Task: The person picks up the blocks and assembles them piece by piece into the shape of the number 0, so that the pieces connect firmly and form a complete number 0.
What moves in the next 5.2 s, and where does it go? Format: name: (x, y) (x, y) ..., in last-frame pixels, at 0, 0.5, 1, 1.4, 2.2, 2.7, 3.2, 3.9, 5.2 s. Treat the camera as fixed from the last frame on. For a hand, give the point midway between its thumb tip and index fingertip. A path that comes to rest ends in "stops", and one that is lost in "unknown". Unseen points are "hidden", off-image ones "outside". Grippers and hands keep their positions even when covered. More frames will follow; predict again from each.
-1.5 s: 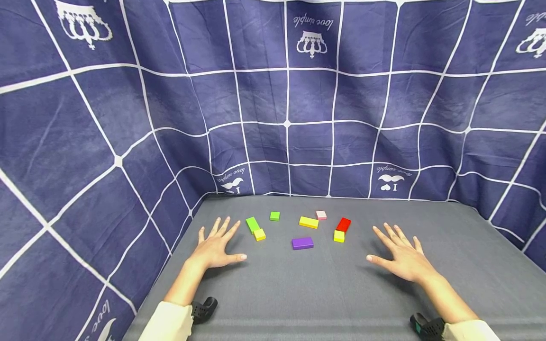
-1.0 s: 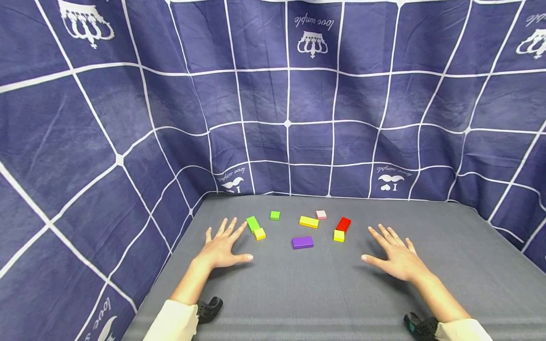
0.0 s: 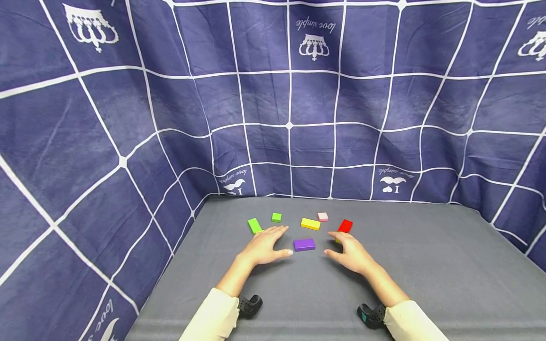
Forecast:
purple rectangular block: (305, 244) (305, 244) (304, 245) (304, 245) (307, 255) (309, 264) (309, 274) stops
left hand: (287, 243) (297, 246) (295, 250) (295, 249) (297, 258) (298, 269) (298, 280) (296, 284) unknown
right hand: (326, 245) (313, 245) (310, 247) (310, 248) (314, 257) (316, 269) (316, 279) (315, 285) (327, 257)

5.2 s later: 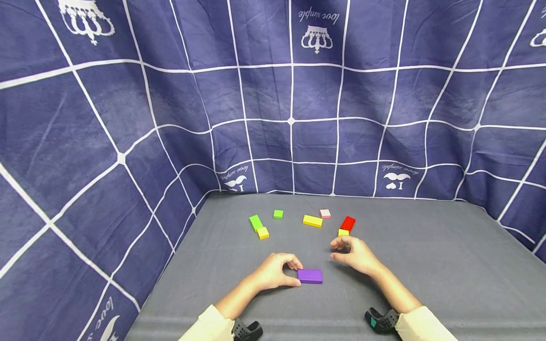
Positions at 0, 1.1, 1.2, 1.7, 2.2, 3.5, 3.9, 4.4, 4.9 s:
small yellow square block: (344, 234) (343, 235) (343, 235) (344, 236) (343, 237) (338, 245) (333, 252) (330, 260) (327, 265)
right hand: (330, 255) (342, 238) (342, 238) (342, 240) (342, 241) (336, 249) (331, 257) (328, 266) (325, 270)

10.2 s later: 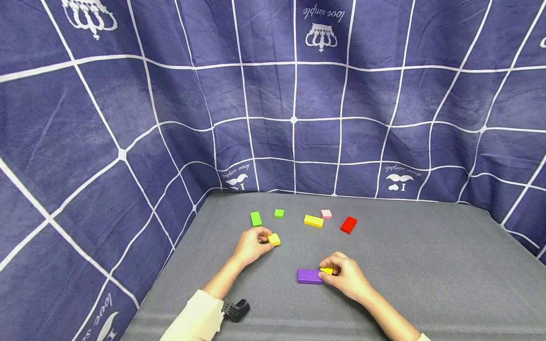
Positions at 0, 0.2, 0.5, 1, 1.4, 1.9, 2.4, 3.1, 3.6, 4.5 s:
small yellow square block: (274, 240) (279, 245) (286, 253) (290, 262) (290, 265) (290, 267) stops
left hand: (269, 244) (274, 250) (281, 257) (284, 267) (284, 271) (285, 273) (292, 273) (297, 278) stops
right hand: (317, 276) (317, 277) (317, 277) (317, 276) (317, 277) (317, 277) (317, 276) (317, 275) (319, 272) (341, 237)

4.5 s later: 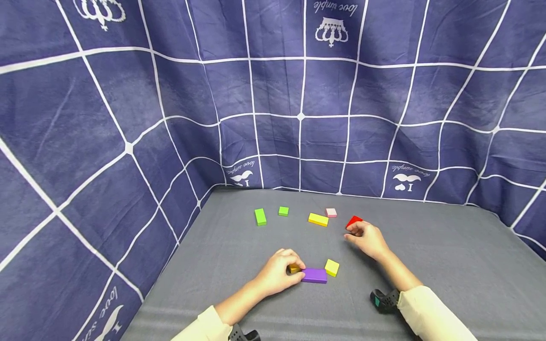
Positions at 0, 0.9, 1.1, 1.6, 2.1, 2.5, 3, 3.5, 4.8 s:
red rectangular block: (353, 222) (354, 224) (354, 224) (353, 224) (347, 228) (343, 233) (337, 241) (332, 248) (331, 250)
right hand: (347, 237) (356, 227) (355, 228) (355, 229) (349, 232) (344, 238) (337, 246) (332, 252) (333, 254)

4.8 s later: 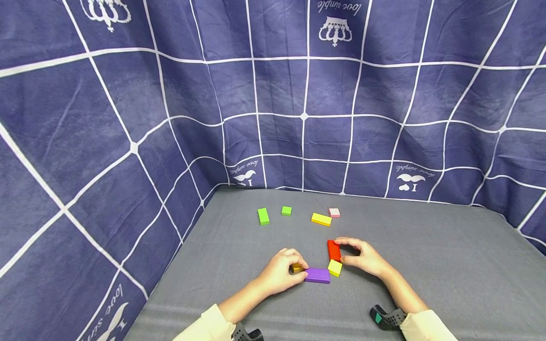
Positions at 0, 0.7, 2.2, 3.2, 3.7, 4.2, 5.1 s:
long green rectangular block: (264, 216) (264, 216) (264, 216) (264, 216) (265, 217) (278, 222) (294, 235)
left hand: (304, 277) (305, 277) (285, 241) (258, 217) (260, 218) (273, 223) (290, 238)

